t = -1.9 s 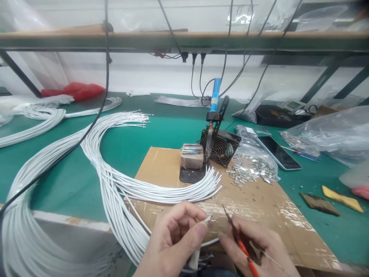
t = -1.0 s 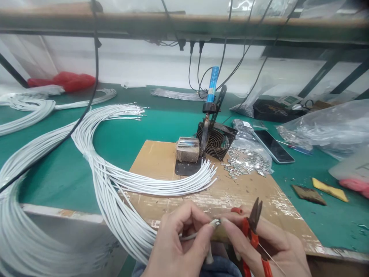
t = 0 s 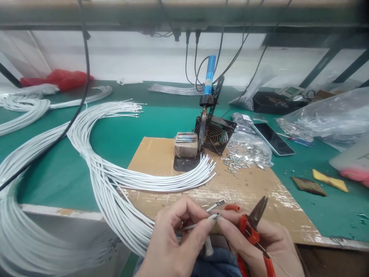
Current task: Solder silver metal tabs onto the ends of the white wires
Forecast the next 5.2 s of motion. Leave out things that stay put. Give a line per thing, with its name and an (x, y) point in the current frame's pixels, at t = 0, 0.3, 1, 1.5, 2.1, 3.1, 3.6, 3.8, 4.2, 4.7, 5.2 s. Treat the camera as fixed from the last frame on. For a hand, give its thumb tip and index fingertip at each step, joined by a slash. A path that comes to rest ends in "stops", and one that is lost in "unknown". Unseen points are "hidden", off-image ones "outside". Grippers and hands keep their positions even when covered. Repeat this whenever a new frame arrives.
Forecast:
red-handled scissors: (250, 229) (250, 225) (251, 224) (226, 236) (225, 230) (247, 226) (242, 217) (230, 210) (253, 216) (246, 221) (245, 222)
single white wire: (208, 219) (209, 218) (211, 220) (201, 211) (201, 213) (209, 222) (210, 220) (210, 219) (204, 212) (208, 217) (209, 216)
thin solder wire: (277, 264) (278, 263) (280, 261) (255, 257) (262, 262) (273, 245) (266, 248) (255, 240) (275, 243) (272, 249) (273, 253)
left hand: (219, 215)/(206, 229) (220, 211)/(211, 234) (223, 214)/(211, 237) (210, 204)/(204, 227) (208, 207)/(204, 225) (219, 218)/(211, 233) (214, 212)/(208, 233) (215, 212)/(206, 231) (214, 207)/(207, 222) (216, 212)/(208, 231) (217, 210)/(207, 227)
right hand: (216, 222)/(214, 215) (217, 218)/(218, 222) (218, 217)/(217, 224) (208, 236)/(219, 247) (216, 231)/(229, 250) (219, 220)/(219, 234) (209, 216)/(211, 221) (206, 207)/(209, 208) (229, 211)/(227, 206) (215, 215)/(205, 213) (214, 215)/(204, 208)

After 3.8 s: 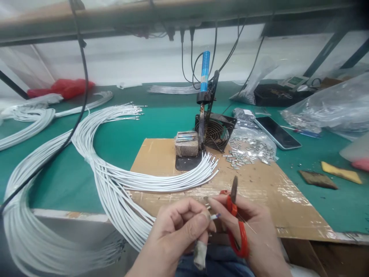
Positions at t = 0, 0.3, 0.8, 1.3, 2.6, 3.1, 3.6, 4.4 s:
red-handled scissors: (233, 208) (257, 213) (249, 219) (248, 220) hidden (238, 211) (246, 221) (236, 235)
single white wire: (211, 218) (206, 211) (209, 215) (210, 214) (206, 214) (205, 214) (203, 210) (205, 215)
thin solder wire: (259, 237) (281, 240) (277, 246) (278, 250) hidden (267, 244) (261, 243) (254, 242)
left hand: (215, 210)/(209, 230) (214, 206)/(209, 220) (217, 210)/(210, 230) (218, 208)/(210, 226) (212, 208)/(207, 228) (216, 206)/(209, 223) (216, 204)/(212, 218) (215, 211)/(211, 217)
right hand: (208, 205)/(211, 207) (232, 209)/(230, 203) (216, 213)/(207, 212) (215, 213)/(206, 207) unknown

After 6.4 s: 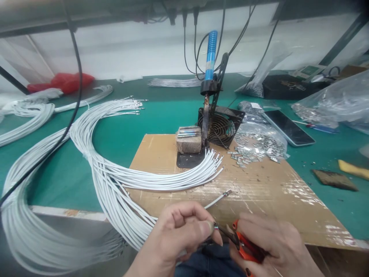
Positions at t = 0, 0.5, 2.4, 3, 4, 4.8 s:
red-handled scissors: (243, 245) (302, 214) (229, 239) (232, 239) (241, 237) (232, 236)
single white wire: (209, 228) (196, 209) (203, 214) (197, 216) (200, 218) (196, 216)
left hand: (215, 221)/(215, 229) (203, 202)/(202, 219) (209, 209)/(208, 221) (205, 204)/(203, 223) (209, 208)/(204, 222) (206, 205)/(200, 223)
right hand: (234, 234)/(256, 258) (268, 194)/(292, 230) (233, 213)/(238, 241) (220, 226)/(247, 250) (241, 213)/(247, 243) (226, 223)/(238, 246)

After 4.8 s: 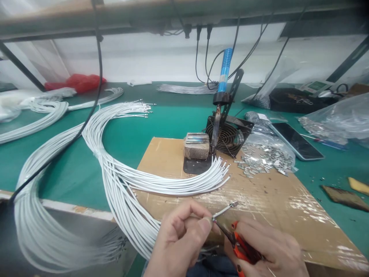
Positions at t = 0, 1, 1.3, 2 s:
single white wire: (208, 222) (208, 230) (209, 232) (206, 223)
left hand: (219, 211)/(210, 229) (219, 220)/(213, 235) (222, 224)/(214, 234) (216, 214)/(213, 229)

